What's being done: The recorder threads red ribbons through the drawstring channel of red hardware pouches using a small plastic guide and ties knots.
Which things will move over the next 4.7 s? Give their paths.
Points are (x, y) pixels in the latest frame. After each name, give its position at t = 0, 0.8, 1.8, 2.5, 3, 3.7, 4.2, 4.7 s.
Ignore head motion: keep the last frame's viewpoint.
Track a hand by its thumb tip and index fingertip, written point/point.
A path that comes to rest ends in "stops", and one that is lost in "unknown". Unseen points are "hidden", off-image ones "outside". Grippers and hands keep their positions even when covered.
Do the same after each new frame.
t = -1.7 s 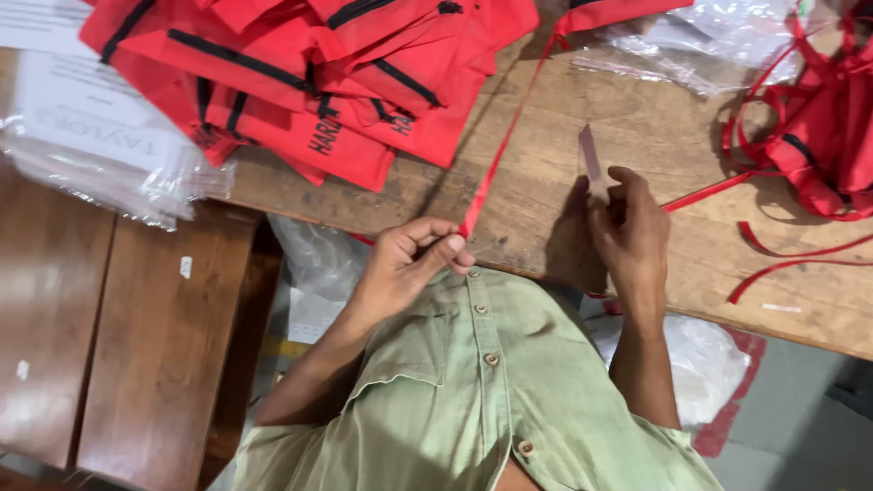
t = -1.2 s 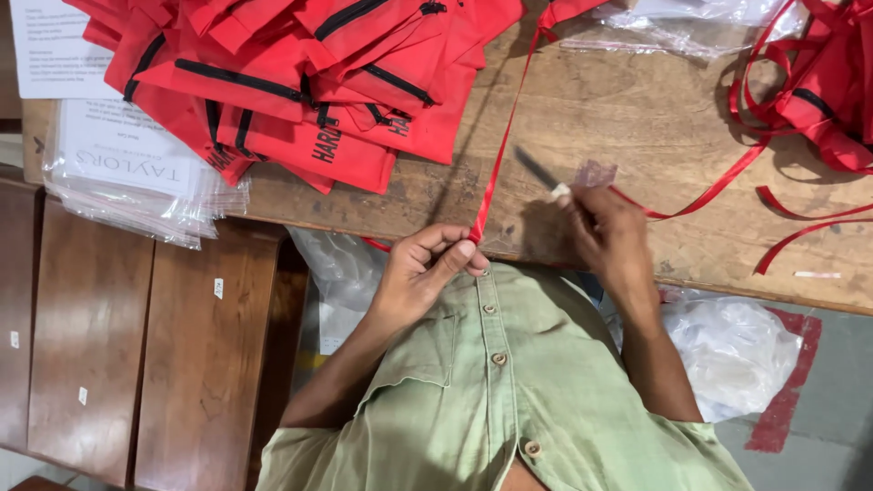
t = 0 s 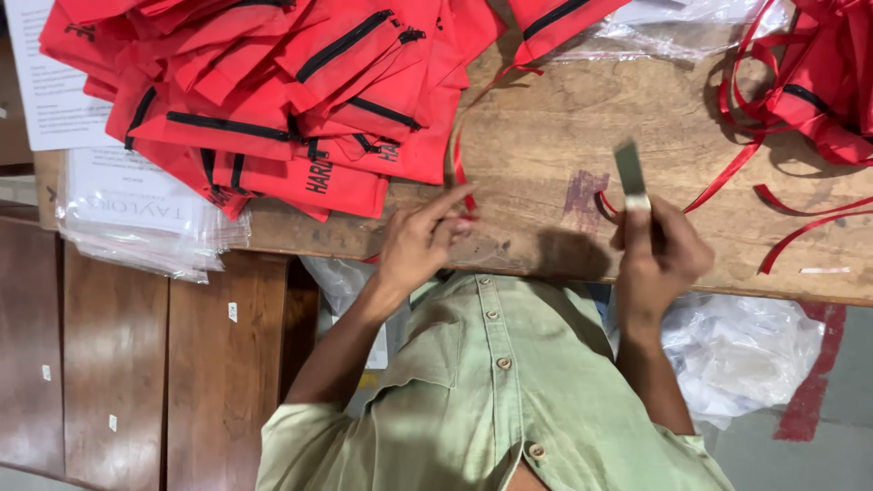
small blade with white taped handle: (632, 177) (546, 214) (546, 214) (546, 214) (546, 214) (612, 156) (704, 101) (704, 101)
red zippered hardware pouch: (559, 20) outside hidden hidden hidden hidden hidden hidden
red zippered hardware pouch: hidden hidden hidden hidden (465, 112) (458, 104) (458, 104) (468, 65)
long red ribbon: (468, 205) (394, 259) (424, 295) (415, 297) (423, 302) (476, 275) (483, 210) (547, 172)
left hand: (452, 218)/(471, 182) (386, 256)/(383, 218) (410, 292)/(413, 284) (409, 306)/(415, 293) (420, 320)/(423, 298) (460, 266)/(467, 257) (475, 223)/(487, 226) (485, 152)/(487, 139)
right hand: (633, 205)/(627, 199) outside (368, 75)/(349, 33) unknown

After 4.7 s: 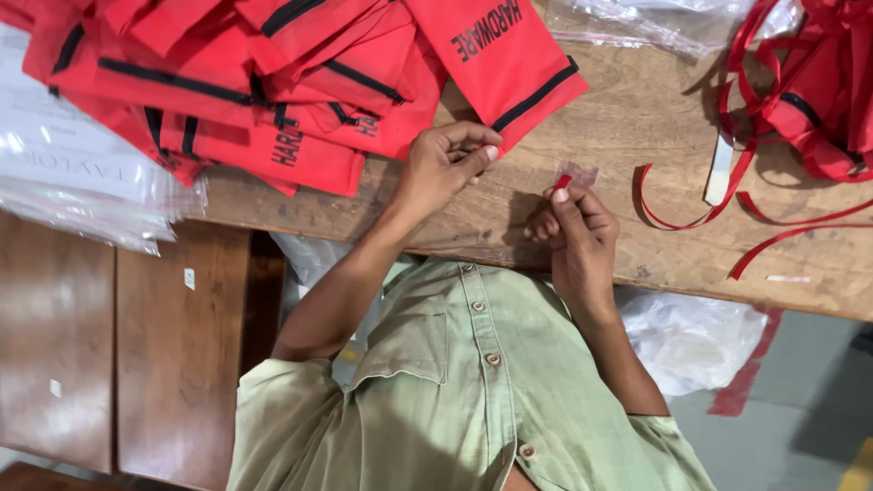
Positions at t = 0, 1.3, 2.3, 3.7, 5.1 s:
red zippered hardware pouch: (498, 57) (531, 87) (535, 90) (546, 98) (539, 186)
long red ribbon: (562, 183) (536, 195) (522, 199) (511, 179) (490, 250)
left hand: (494, 153)/(497, 138) (513, 176)/(522, 171) (512, 190)/(521, 181) (501, 165)/(502, 154) (475, 275)/(489, 269)
right hand: (562, 191)/(547, 197) (548, 197)/(539, 213) (530, 194)/(525, 213) (530, 204)/(523, 208) (522, 225)/(520, 218)

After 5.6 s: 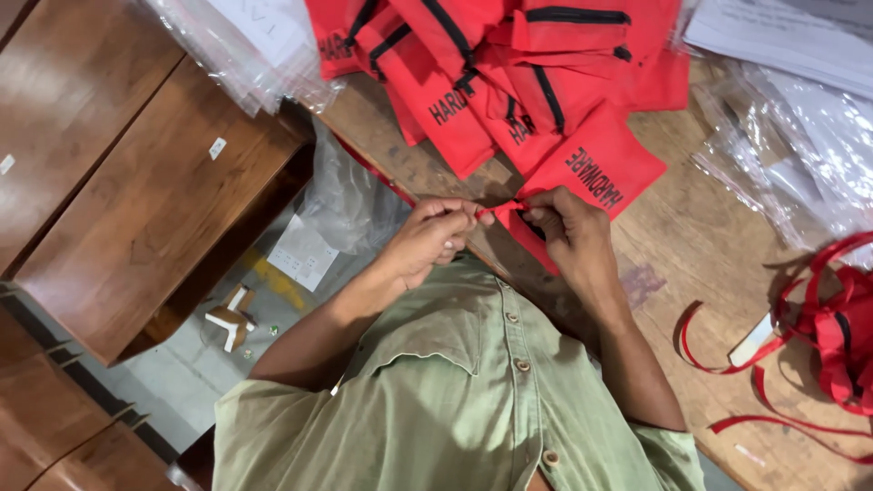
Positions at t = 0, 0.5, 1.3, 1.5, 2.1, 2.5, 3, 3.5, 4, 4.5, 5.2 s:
red zippered hardware pouch: (587, 180) (550, 264) (509, 296) (472, 316) (502, 254) (460, 249) (449, 274) (471, 267) (470, 262) (490, 254) hidden
long red ribbon: (491, 210) (576, 204) (533, 232) (343, 231) (332, 227) (347, 217) (331, 244) (353, 252) (345, 248) (349, 233) (339, 237)
left hand: (472, 219)/(482, 219) (555, 220)/(575, 200) (518, 268)/(525, 246) (510, 253)/(500, 240) (489, 230)/(482, 203) (477, 234)/(506, 232) (471, 235)/(464, 203) (489, 215)/(507, 194) (484, 232)/(495, 209) (490, 188)/(518, 178) (505, 246)/(495, 212)
right hand: (539, 211)/(534, 203) (585, 232)/(573, 226) (539, 212)/(544, 199) (525, 207)/(528, 195) (561, 160)/(544, 163) (575, 157)/(560, 177) (499, 214)/(497, 187) (503, 193)/(507, 185) (554, 183)/(551, 192) (543, 198)/(513, 205) (532, 184)/(536, 184)

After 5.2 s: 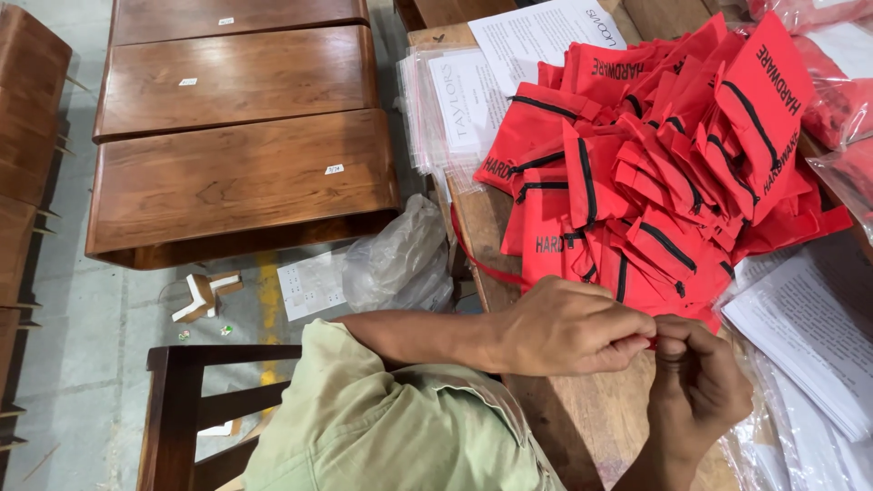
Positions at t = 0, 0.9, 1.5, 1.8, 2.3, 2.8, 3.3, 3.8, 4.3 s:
small blade with white taped handle: hidden hidden hidden hidden hidden hidden outside outside (579, 408)
red zippered hardware pouch: hidden (610, 376) (570, 336) (583, 342) (744, 328) (817, 381) stops
long red ribbon: (491, 270) (495, 266) (486, 272) (469, 258) (638, 360) (618, 385) (613, 375) (616, 383) (608, 390)
left hand: (634, 357)/(646, 329) (641, 326)/(641, 310) (634, 319)/(645, 321) (618, 312)/(624, 306) (615, 356)/(613, 351) (586, 380)/(583, 378) (581, 374)/(579, 368) (586, 380)/(585, 372) (584, 392)/(583, 387)
right hand: (665, 330)/(666, 332) (635, 345)/(642, 310) (648, 326)/(660, 323) (672, 331)/(690, 329) (788, 384)/(802, 356) outside outside outside (610, 438)/(608, 424)

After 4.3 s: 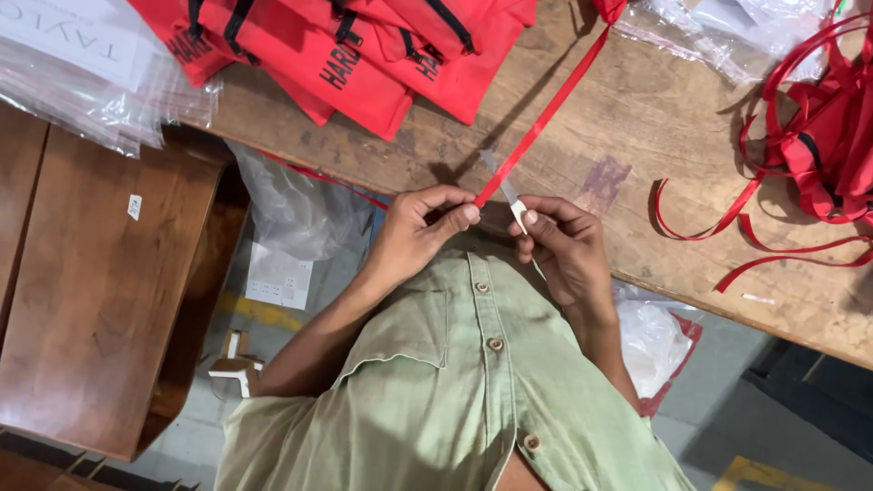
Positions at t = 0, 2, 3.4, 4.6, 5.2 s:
small blade with white taped handle: (507, 191) (594, 169) (594, 169) (682, 122) (725, 85)
red zippered hardware pouch: (608, 8) outside (870, 172) hidden hidden
long red ribbon: (494, 184) (413, 191) (400, 234) (492, 205) (552, 198)
left hand: (476, 215)/(475, 205) (399, 206)/(394, 139) (386, 251)/(385, 192) (474, 220)/(485, 170) (492, 182)/(473, 125)
right hand: (536, 215)/(526, 202) outside unknown

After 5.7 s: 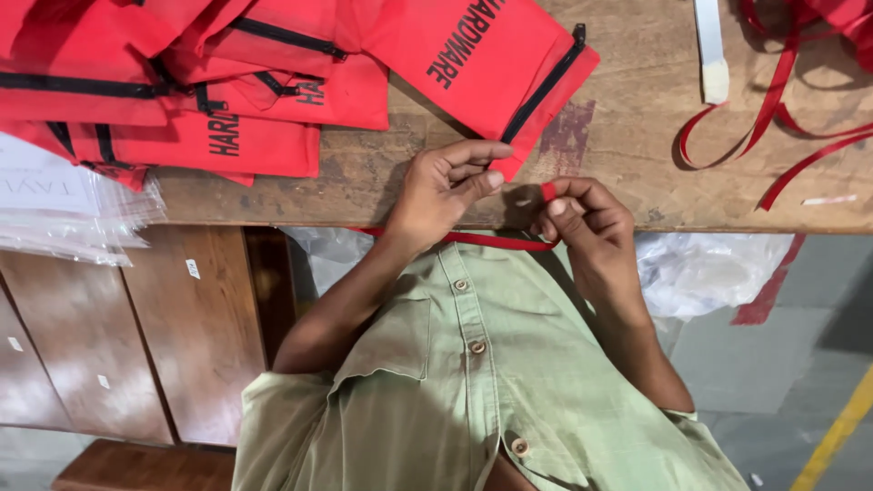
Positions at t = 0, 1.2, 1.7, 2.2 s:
red zippered hardware pouch: (480, 61) (491, 72) (491, 77) (486, 81)
long red ribbon: (548, 194) (519, 188) (515, 191) (511, 187)
left hand: (498, 176)/(507, 151) (496, 176)/(506, 161) (495, 180)/(505, 164) (495, 176)/(504, 169)
right hand: (557, 202)/(552, 190) (528, 194)/(543, 168) (522, 194)/(538, 167) (523, 198)/(538, 159)

